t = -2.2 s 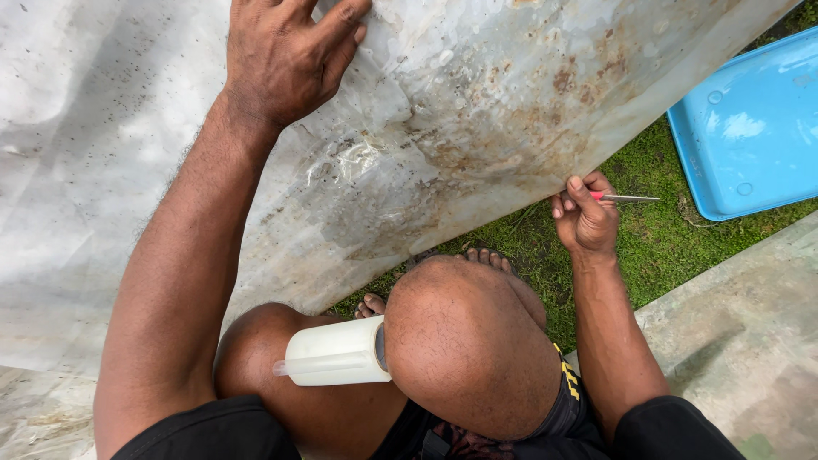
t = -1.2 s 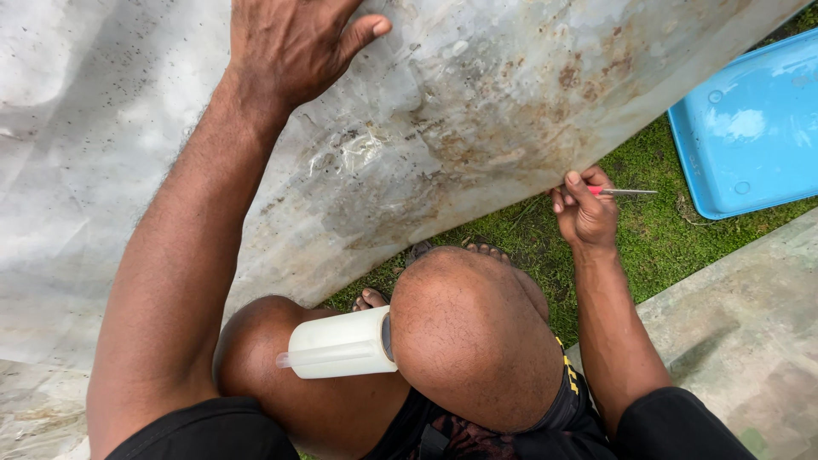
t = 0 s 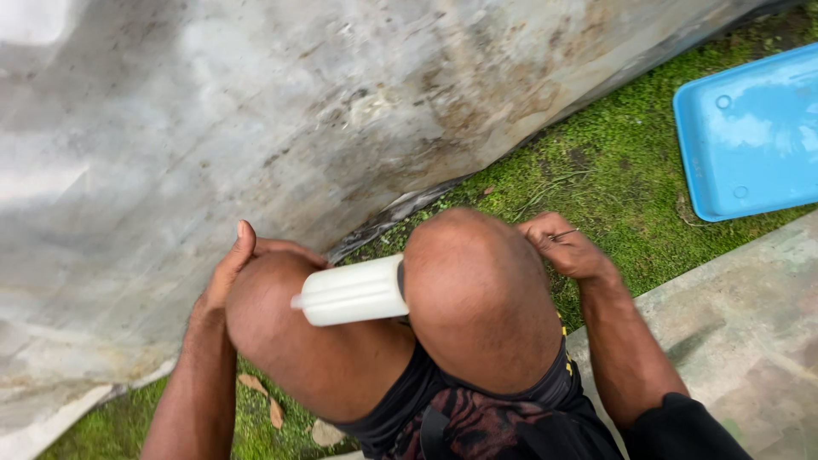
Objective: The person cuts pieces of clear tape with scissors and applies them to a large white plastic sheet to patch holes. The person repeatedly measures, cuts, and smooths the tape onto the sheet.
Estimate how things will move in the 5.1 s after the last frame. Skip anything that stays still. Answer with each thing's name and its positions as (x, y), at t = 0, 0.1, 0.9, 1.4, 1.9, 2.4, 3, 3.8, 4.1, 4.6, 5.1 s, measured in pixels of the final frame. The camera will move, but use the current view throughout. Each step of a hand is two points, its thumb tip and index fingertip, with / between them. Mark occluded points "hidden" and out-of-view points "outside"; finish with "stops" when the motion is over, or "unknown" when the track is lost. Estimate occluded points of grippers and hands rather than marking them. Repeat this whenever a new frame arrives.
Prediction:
red-handled scissors: (552, 236) (580, 225) (589, 213) (453, 225) (440, 210) (439, 229) (421, 222) (423, 199) (421, 198) (433, 206) (446, 244)
roll of clear tape: (354, 291) (354, 291) (354, 291) (354, 291) (357, 296) (357, 300) (365, 298) (372, 306) (377, 306) (364, 293) (338, 291)
left hand: (244, 221)/(314, 250) (237, 236)/(302, 253) (221, 327)/(186, 330) (352, 312)/(300, 214) (336, 276)/(315, 219) (332, 279)/(324, 234) (329, 271)/(330, 254) (329, 256)/(334, 251) (330, 257)/(339, 253) (330, 247)/(331, 238) (319, 267)/(306, 257)
right hand: (529, 232)/(520, 255) (538, 223)/(537, 245) (497, 209)/(522, 181) (423, 308)/(371, 191) (397, 269)/(359, 193) (390, 254)/(393, 237) (379, 249)/(382, 230) (379, 239)/(394, 232) (381, 244)/(398, 237) (386, 233)/(399, 217) (387, 243)/(407, 231)

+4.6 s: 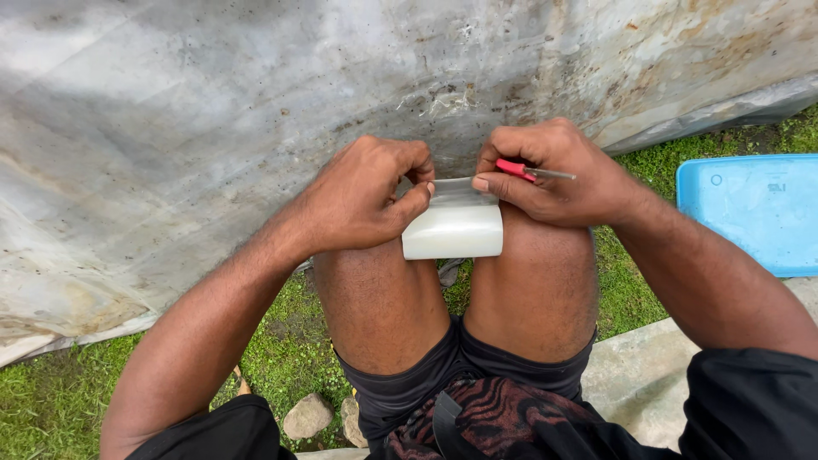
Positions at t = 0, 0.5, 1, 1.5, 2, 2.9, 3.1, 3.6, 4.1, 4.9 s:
red-handled scissors: (527, 171) (538, 200) (531, 157) (531, 154) (529, 149) (584, 110) (566, 134) (546, 196) (519, 196) (517, 192)
left hand: (421, 191)/(420, 186) (427, 196)/(418, 185) (406, 169)/(409, 159) (418, 164)/(437, 132) (412, 169)/(441, 159) (400, 179)/(469, 172) (407, 182)/(474, 172) (407, 188)/(473, 173) (404, 189)/(475, 177) (406, 180)/(468, 174)
right hand: (477, 188)/(490, 177) (480, 194)/(505, 185) (473, 172)/(488, 161) (475, 171)/(487, 160) (477, 174)/(483, 163) (569, 140)/(543, 108) (600, 179)/(557, 136) (587, 245)/(578, 204) (563, 246)/(524, 200) (562, 237)/(528, 199)

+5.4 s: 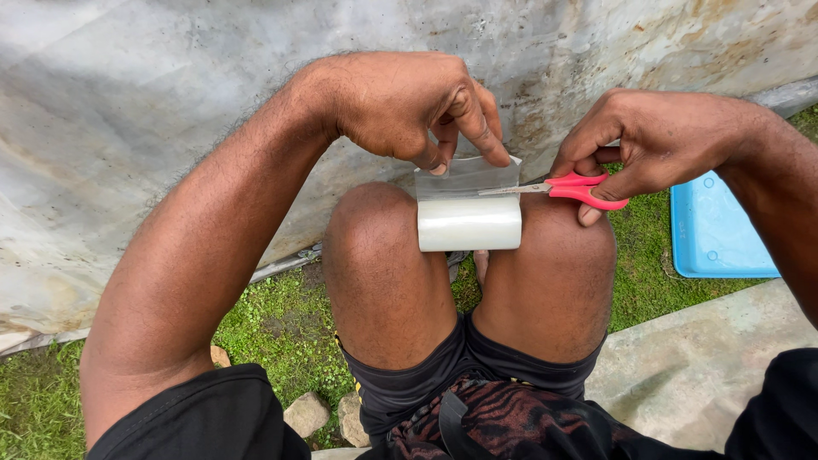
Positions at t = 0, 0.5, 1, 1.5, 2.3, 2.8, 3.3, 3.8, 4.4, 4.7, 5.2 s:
red-handled scissors: (547, 188) (537, 191) (519, 193) (493, 201) (450, 206) (427, 213) (532, 144) (550, 159) (569, 111) (576, 104) (590, 90)
roll of clear tape: (469, 224) (471, 224) (466, 226) (456, 233) (444, 237) (450, 251) stops
piece of clear tape: hidden hidden hidden hidden hidden (431, 170) (453, 62) (458, 40) (476, 70) (499, 74) (524, 65)
left hand: (433, 176)/(502, 166) (435, 167)/(507, 167) (423, 164)/(498, 168) (409, 176)/(483, 173) (399, 184)/(475, 173) (407, 175)/(486, 148) (435, 60)/outside (468, 18)/outside (494, 59)/outside (518, 64)/outside (540, 53)/outside
right hand: (587, 226)/(559, 199) (579, 231)/(545, 203) (559, 233)/(527, 205) (528, 236)/(526, 190) (484, 238)/(450, 173) (461, 244)/(440, 197) (522, 173)/(511, 141) (547, 173)/(548, 147) (544, 97)/(580, 49) (549, 79)/(588, 14) (565, 71)/(546, 52)

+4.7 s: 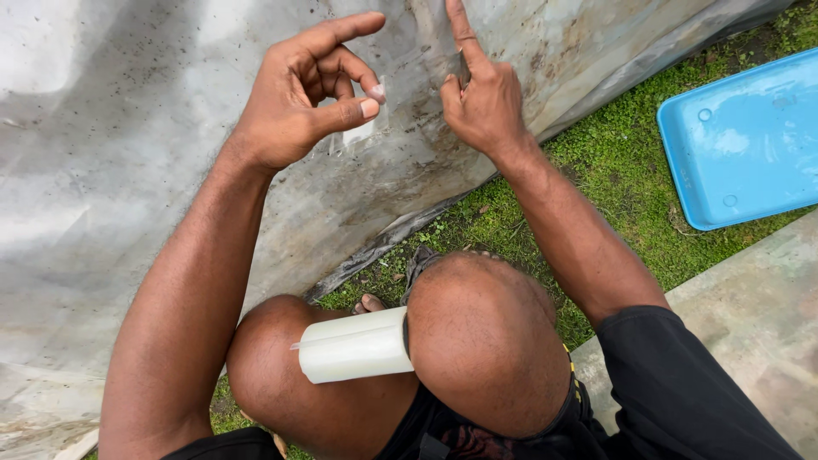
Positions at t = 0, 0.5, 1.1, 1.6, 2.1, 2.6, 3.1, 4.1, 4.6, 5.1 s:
red-handled scissors: (488, 101) (490, 87) (498, 87) (509, 49) (503, 17) (497, 14) (509, 4) (500, 102) (488, 85) (478, 61)
piece of clear tape: (360, 124) (386, 103) (423, 78) (444, 44) (442, 25) (439, 24) (443, 23) (441, 20) (442, 26) (439, 29)
left hand: (376, 107)/(376, 19) (394, 88)/outside (429, 87)/outside (435, 26)/outside (432, 7)/outside (430, 3)/outside (428, 6)/outside (425, 23)/outside stops
right hand: (456, 77)/outside (453, 77)/(427, 62) (448, 71)/(445, 76) (467, 18)/(470, 27) outside/(462, 1) outside/(458, 0) outside (502, 118)/(481, 88) (504, 111)/(484, 84) (505, 90)/(477, 75)

